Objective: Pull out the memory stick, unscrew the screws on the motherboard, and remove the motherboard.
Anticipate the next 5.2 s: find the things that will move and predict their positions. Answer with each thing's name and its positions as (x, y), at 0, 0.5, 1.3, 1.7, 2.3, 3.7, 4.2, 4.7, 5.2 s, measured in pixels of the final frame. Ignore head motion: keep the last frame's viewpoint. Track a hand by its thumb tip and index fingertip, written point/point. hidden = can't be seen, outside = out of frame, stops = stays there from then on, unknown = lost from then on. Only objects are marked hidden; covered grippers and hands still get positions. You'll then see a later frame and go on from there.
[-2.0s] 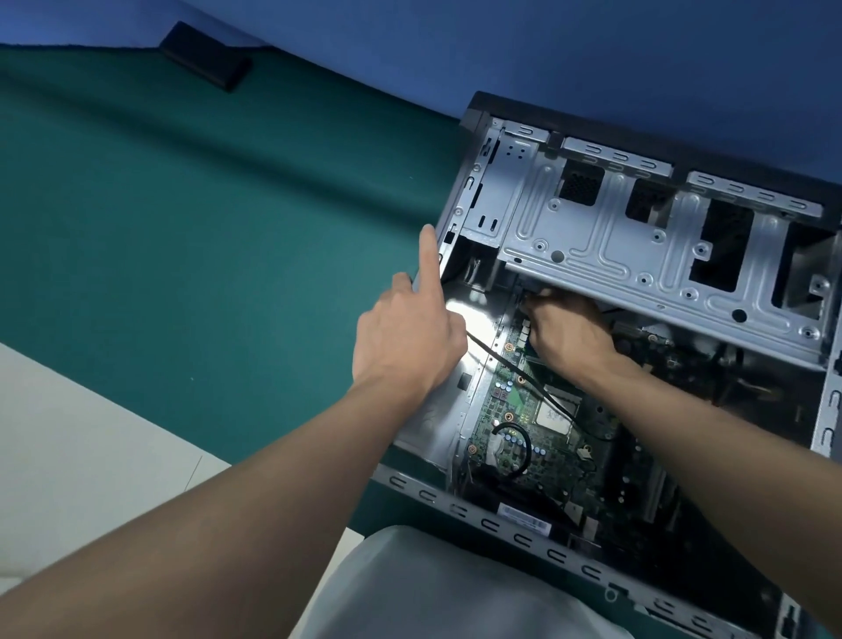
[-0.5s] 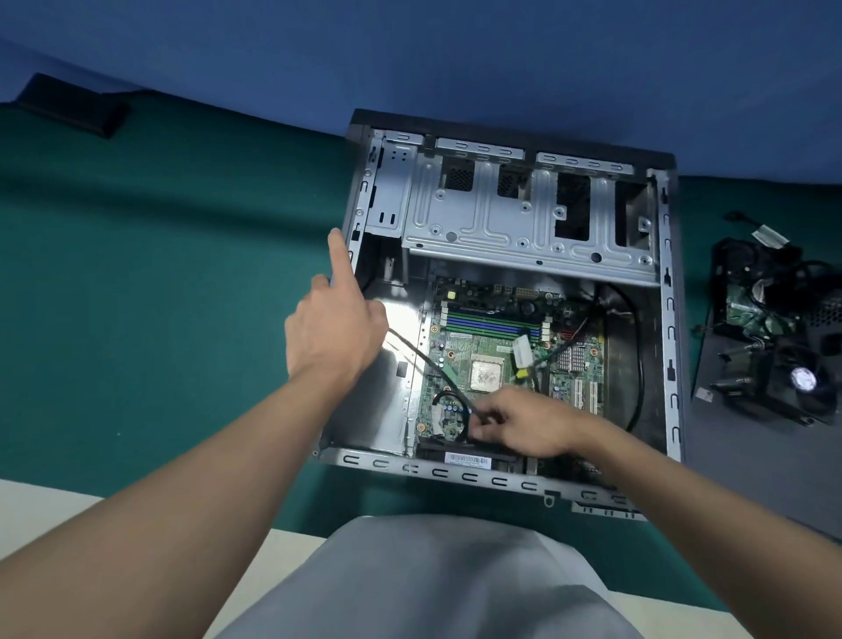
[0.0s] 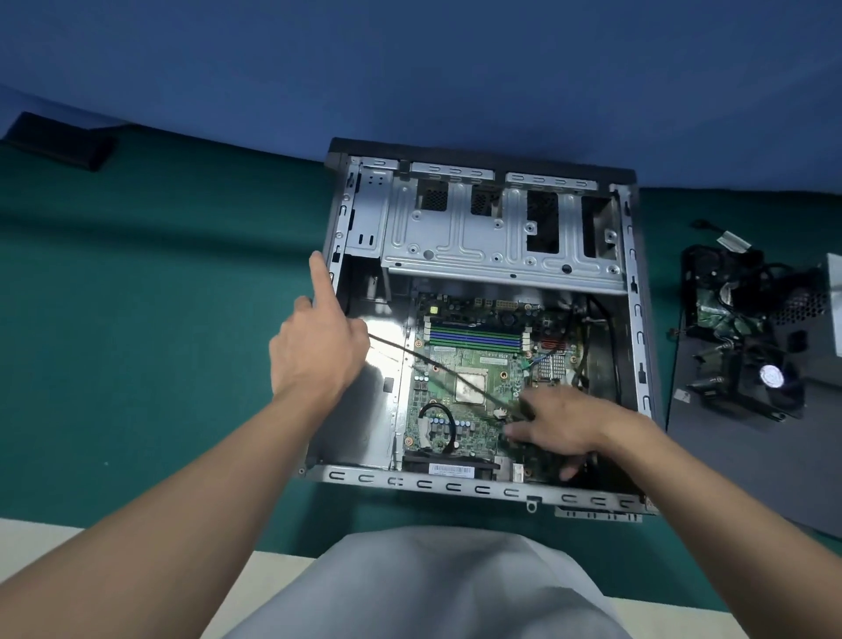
green memory stick: (475, 344) (477, 332) (487, 330) (681, 338) (664, 367) (671, 366) (671, 366) hidden hidden
thin silver screwdriver: hidden hidden hidden hidden hidden (662, 348) (605, 321) (468, 298) hidden
left hand: (348, 315)/(312, 248) (435, 356)/(434, 302) (462, 370)/(444, 319) (670, 358)/(612, 336) (666, 360)/(606, 339) (669, 368)/(605, 349) (424, 334)/(423, 275) (349, 323)/(313, 257) (352, 337)/(312, 258)
right hand: (498, 429)/(516, 430) (534, 341)/(522, 321) (562, 341)/(545, 336) (694, 378)/(687, 380) (672, 408)/(671, 408) (656, 362)/(657, 369) (598, 317)/(597, 322) (457, 294)/(463, 309) (459, 301)/(455, 321)

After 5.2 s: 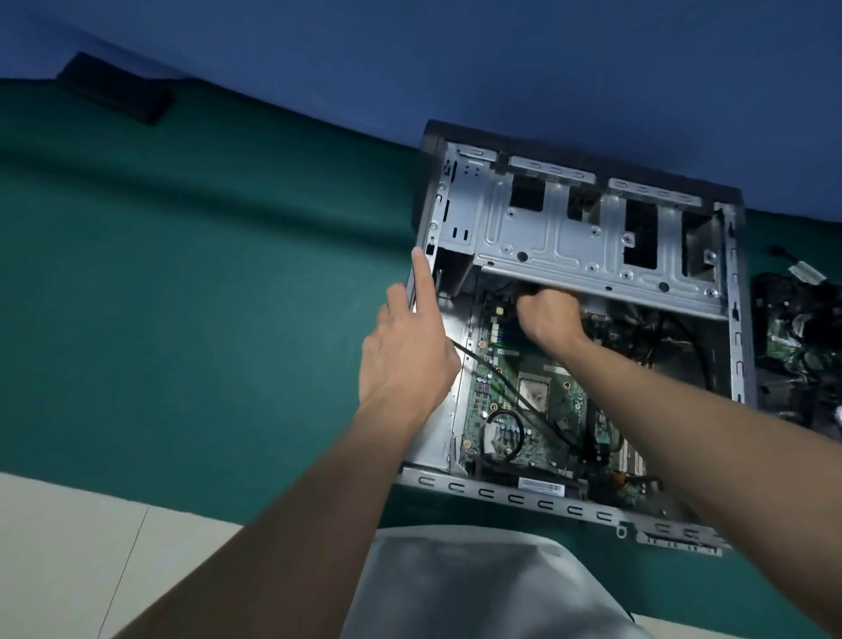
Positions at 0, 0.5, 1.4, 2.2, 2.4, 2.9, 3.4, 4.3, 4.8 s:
right hand: (532, 305)/(527, 325) (517, 291)/(518, 316) (509, 286)/(505, 302) (502, 277)/(508, 300) (507, 289)/(505, 301) (506, 290)/(498, 304) (509, 285)/(513, 287) (501, 280)/(512, 295) (515, 285)/(521, 284)

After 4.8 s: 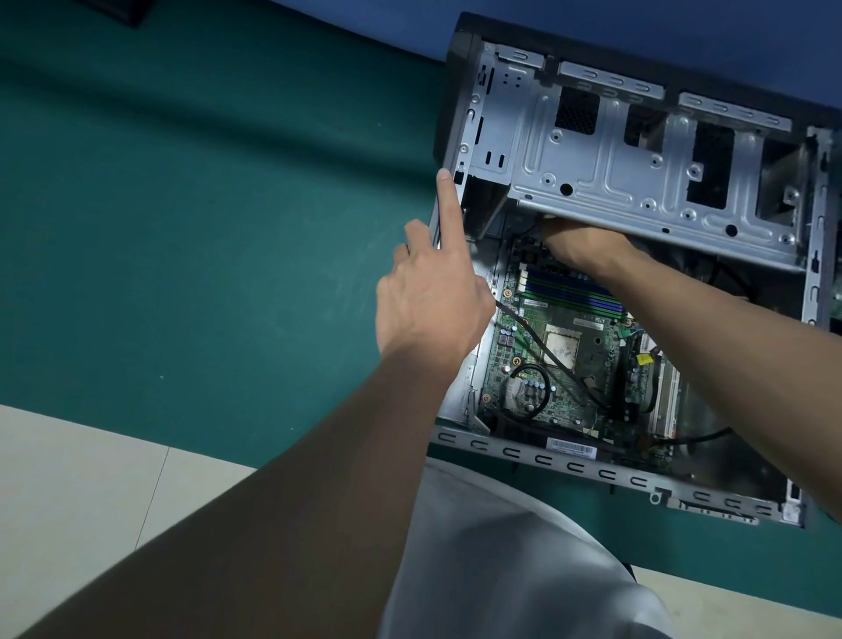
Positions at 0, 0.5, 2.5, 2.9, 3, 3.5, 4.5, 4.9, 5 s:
thin silver screwdriver: hidden hidden hidden hidden hidden (540, 242) (512, 240) (514, 239) (527, 251)
right hand: (549, 227)/(554, 227) (545, 201)/(541, 210) (591, 233)/(550, 213) unknown

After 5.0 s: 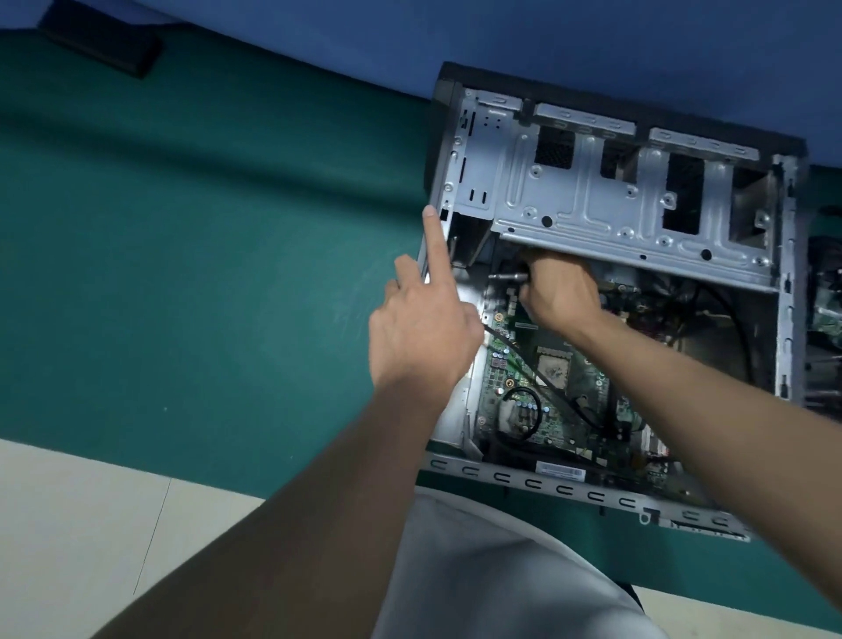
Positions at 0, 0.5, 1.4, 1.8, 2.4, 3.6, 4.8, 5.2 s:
thin silver screwdriver: (516, 277) (696, 337) (709, 385) (840, 354) (731, 333) (649, 300) hidden hidden
left hand: (452, 300)/(421, 207) (469, 315)/(445, 239) (637, 419)/(615, 406) (632, 415)/(610, 397) (474, 345)/(455, 265) (463, 324)/(425, 250) stops
right hand: (542, 286)/(532, 293) (680, 331)/(669, 316) (727, 407)/(702, 392) (830, 352)/(806, 362) (701, 323)/(696, 320) (671, 304)/(668, 323) (646, 287)/(650, 285) (651, 289)/(640, 281)

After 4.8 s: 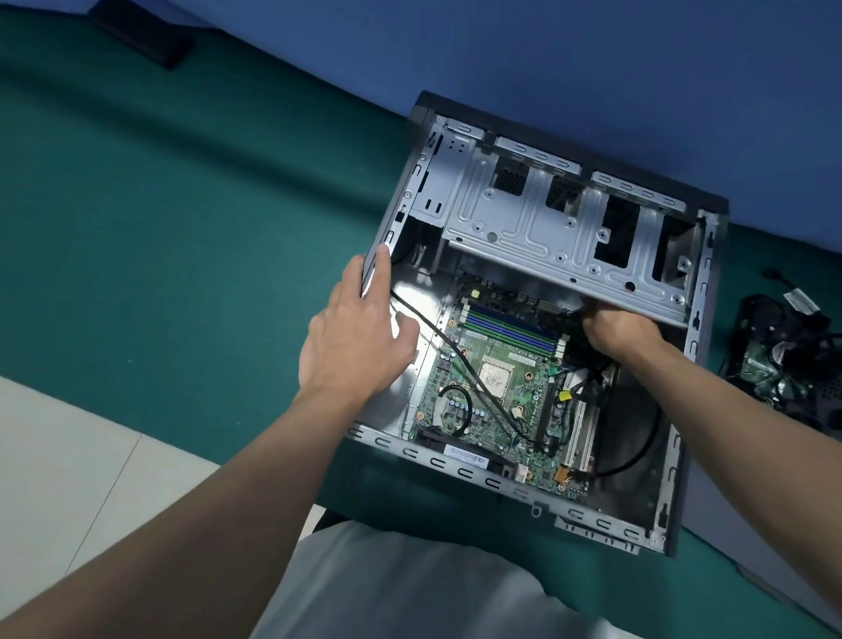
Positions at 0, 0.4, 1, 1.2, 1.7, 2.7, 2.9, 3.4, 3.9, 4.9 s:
right hand: (587, 314)/(594, 314) (591, 316)/(584, 309) (591, 302)/(601, 311) (593, 309)/(598, 319) (594, 301)/(600, 313) (595, 298)/(607, 308) (589, 293)/(602, 301) (595, 300)/(605, 309) (594, 297)/(608, 313) (598, 304)/(609, 321)

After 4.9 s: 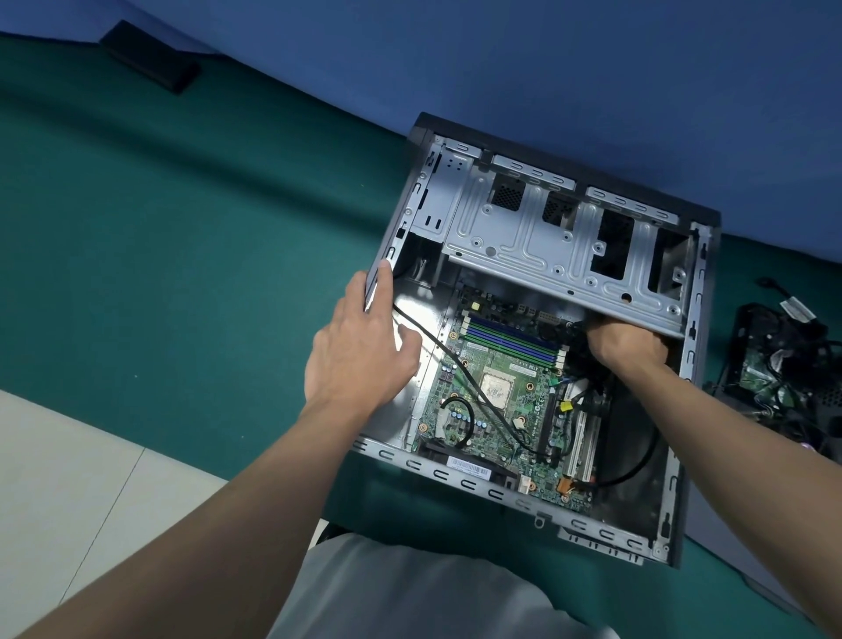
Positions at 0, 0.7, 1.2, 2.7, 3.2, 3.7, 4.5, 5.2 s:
thin silver screwdriver: hidden hidden (562, 359) hidden hidden hidden (552, 335) (724, 432)
left hand: (404, 324)/(379, 261) (405, 324)/(378, 261) (406, 324)/(378, 261) (405, 323)/(379, 262) (405, 321)/(380, 263) (406, 324)/(379, 267) (404, 325)/(378, 263) (536, 427)/(522, 408)
right hand: (596, 315)/(608, 331) (600, 343)/(603, 360) (571, 362)/(567, 358) (576, 327)/(579, 347) (562, 327)/(566, 336) (569, 327)/(573, 335) (574, 355)/(569, 364) (714, 441)/(704, 454)

